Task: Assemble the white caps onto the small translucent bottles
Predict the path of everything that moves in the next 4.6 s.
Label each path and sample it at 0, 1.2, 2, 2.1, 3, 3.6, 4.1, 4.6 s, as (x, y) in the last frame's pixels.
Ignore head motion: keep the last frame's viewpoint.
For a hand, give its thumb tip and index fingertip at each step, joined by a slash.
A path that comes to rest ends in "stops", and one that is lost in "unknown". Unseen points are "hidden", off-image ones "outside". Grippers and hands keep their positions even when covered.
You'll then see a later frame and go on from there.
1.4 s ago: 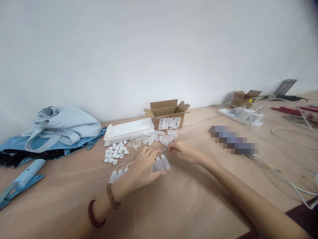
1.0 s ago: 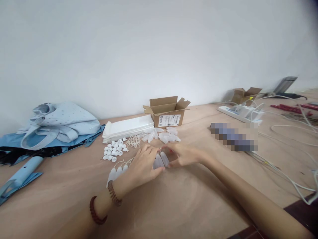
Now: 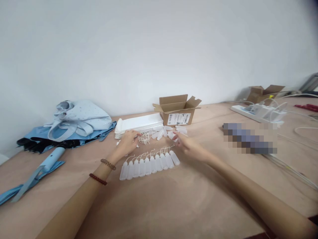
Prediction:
small translucent bottle: (171, 135) (178, 135) (175, 138) (175, 138) (173, 137) (172, 142) (170, 144) (173, 145)
white nozzle cap with tether: hidden hidden hidden (136, 134) (181, 172) (162, 139) (166, 139) (171, 137)
left hand: (136, 138)/(140, 136) (132, 142)/(141, 141) (131, 133)/(140, 131) (132, 134)/(141, 132) (181, 174)/(181, 176) (164, 142)/(164, 145) (166, 146)/(170, 144) (172, 150)/(174, 139)
right hand: (180, 145)/(171, 136) (178, 139)/(175, 132) (172, 144)/(170, 136) (171, 144)/(170, 136) (172, 142)/(170, 137) (169, 147)/(167, 140) (168, 148)/(166, 142) (171, 141)/(170, 140)

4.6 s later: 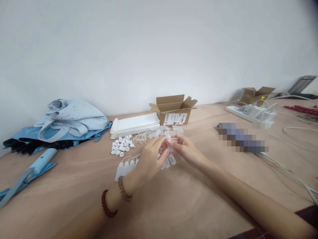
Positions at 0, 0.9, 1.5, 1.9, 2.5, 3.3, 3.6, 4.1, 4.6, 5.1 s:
small translucent bottle: (170, 144) (173, 148) (176, 156) stops
white nozzle cap with tether: (168, 136) hidden hidden hidden (171, 148) stops
white nozzle cap with tether: hidden hidden hidden hidden hidden hidden hidden (137, 135) (148, 133) (161, 136)
left hand: (169, 149)/(171, 139) (173, 154)/(176, 141) (179, 162)/(177, 151) (178, 163)/(175, 151) (142, 136)/(146, 137) (137, 137)/(141, 138) (134, 134)/(139, 134) (135, 137)/(137, 139) (150, 132)/(152, 132) (160, 137)/(165, 139)
right hand: (168, 140)/(167, 140) (171, 145)/(169, 146) (177, 155)/(171, 153) (177, 156)/(175, 155) (175, 138)/(172, 138) (172, 142)/(168, 142) (173, 140)/(171, 140) (173, 139)/(174, 140) (169, 144)/(169, 140) (168, 146)/(166, 137)

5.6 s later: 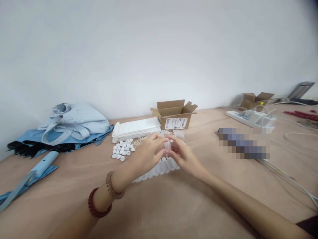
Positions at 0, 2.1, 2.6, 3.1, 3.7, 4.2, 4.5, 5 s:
small translucent bottle: (168, 147) (113, 221) (112, 216) (113, 219) stops
small translucent bottle: hidden (155, 141) (155, 141) (155, 141) (154, 141) (153, 141) (155, 142) (161, 154)
white nozzle cap with tether: (168, 139) (121, 197) (120, 193) stops
white nozzle cap with tether: hidden hidden hidden hidden hidden hidden (139, 140) (135, 146)
right hand: (167, 150)/(165, 139) (127, 236)/(119, 217) (135, 216)/(127, 206) (169, 139)/(163, 138) (158, 141)/(157, 140) (159, 139)/(157, 137) (161, 142)/(159, 139) (163, 155)/(163, 153)

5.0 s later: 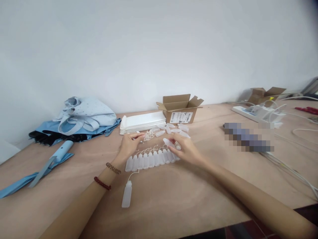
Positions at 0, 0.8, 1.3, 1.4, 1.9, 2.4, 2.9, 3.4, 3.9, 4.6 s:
small translucent bottle: (169, 143) (171, 145) (166, 152) (165, 152) (164, 154) (158, 158) (158, 156) (161, 156) (157, 163) (134, 197)
white nozzle cap with tether: (142, 137) (146, 140) (153, 146) (155, 147) (155, 151) (155, 153) (154, 149) (160, 144) (159, 150) (138, 179)
left hand: (146, 135)/(146, 134) (148, 135)/(146, 140) (148, 147)/(151, 147) (150, 149)/(152, 149) (155, 154)/(158, 151) (158, 155)/(160, 153) (158, 151)/(157, 154) (155, 155)/(158, 151) (157, 170)/(160, 157) (134, 200)/(139, 184)
right hand: (169, 145)/(169, 143) (169, 148)/(168, 145) (166, 155)/(163, 149) (166, 156)/(162, 149) (165, 159)/(160, 151) (165, 162)/(158, 150) (163, 161)/(158, 152) (161, 156)/(158, 151) (158, 162)/(151, 158) (146, 196)/(143, 196)

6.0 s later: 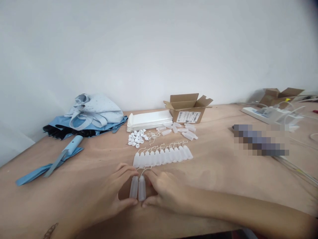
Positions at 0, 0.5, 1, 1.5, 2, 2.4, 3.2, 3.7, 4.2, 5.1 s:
small translucent bottle: (166, 133) (166, 133) (166, 133) (167, 131) (165, 130) (165, 127) (170, 145) (168, 148) (166, 151) (172, 152)
white nozzle cap with tether: hidden hidden hidden hidden hidden (144, 135) (158, 139) (158, 144) (159, 145) (161, 146)
right hand: (144, 210)/(144, 182) (141, 207)/(144, 182) (144, 198)/(149, 176) (170, 130)/(163, 130) (171, 134)/(163, 134) (168, 128)/(161, 125) (171, 149)/(176, 147) (170, 154)/(174, 153) (168, 156)/(172, 155) (169, 157)/(170, 150)

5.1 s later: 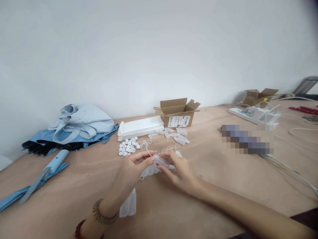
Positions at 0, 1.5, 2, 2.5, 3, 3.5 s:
small translucent bottle: (161, 161) (161, 163) (158, 178) (142, 209) (141, 202) (140, 201)
white nozzle cap with tether: (152, 155) (156, 152) (159, 164) (144, 189) (142, 183) (141, 184)
left hand: (154, 157)/(154, 153) (152, 161)/(155, 147) (156, 182)/(161, 163) (137, 220)/(142, 190) (136, 213)/(142, 187) (136, 213)/(141, 187)
right hand: (160, 167)/(160, 159) (159, 162)/(165, 157) (156, 170)/(160, 167) (150, 205)/(147, 205) (151, 205)/(145, 198) (151, 209)/(141, 198)

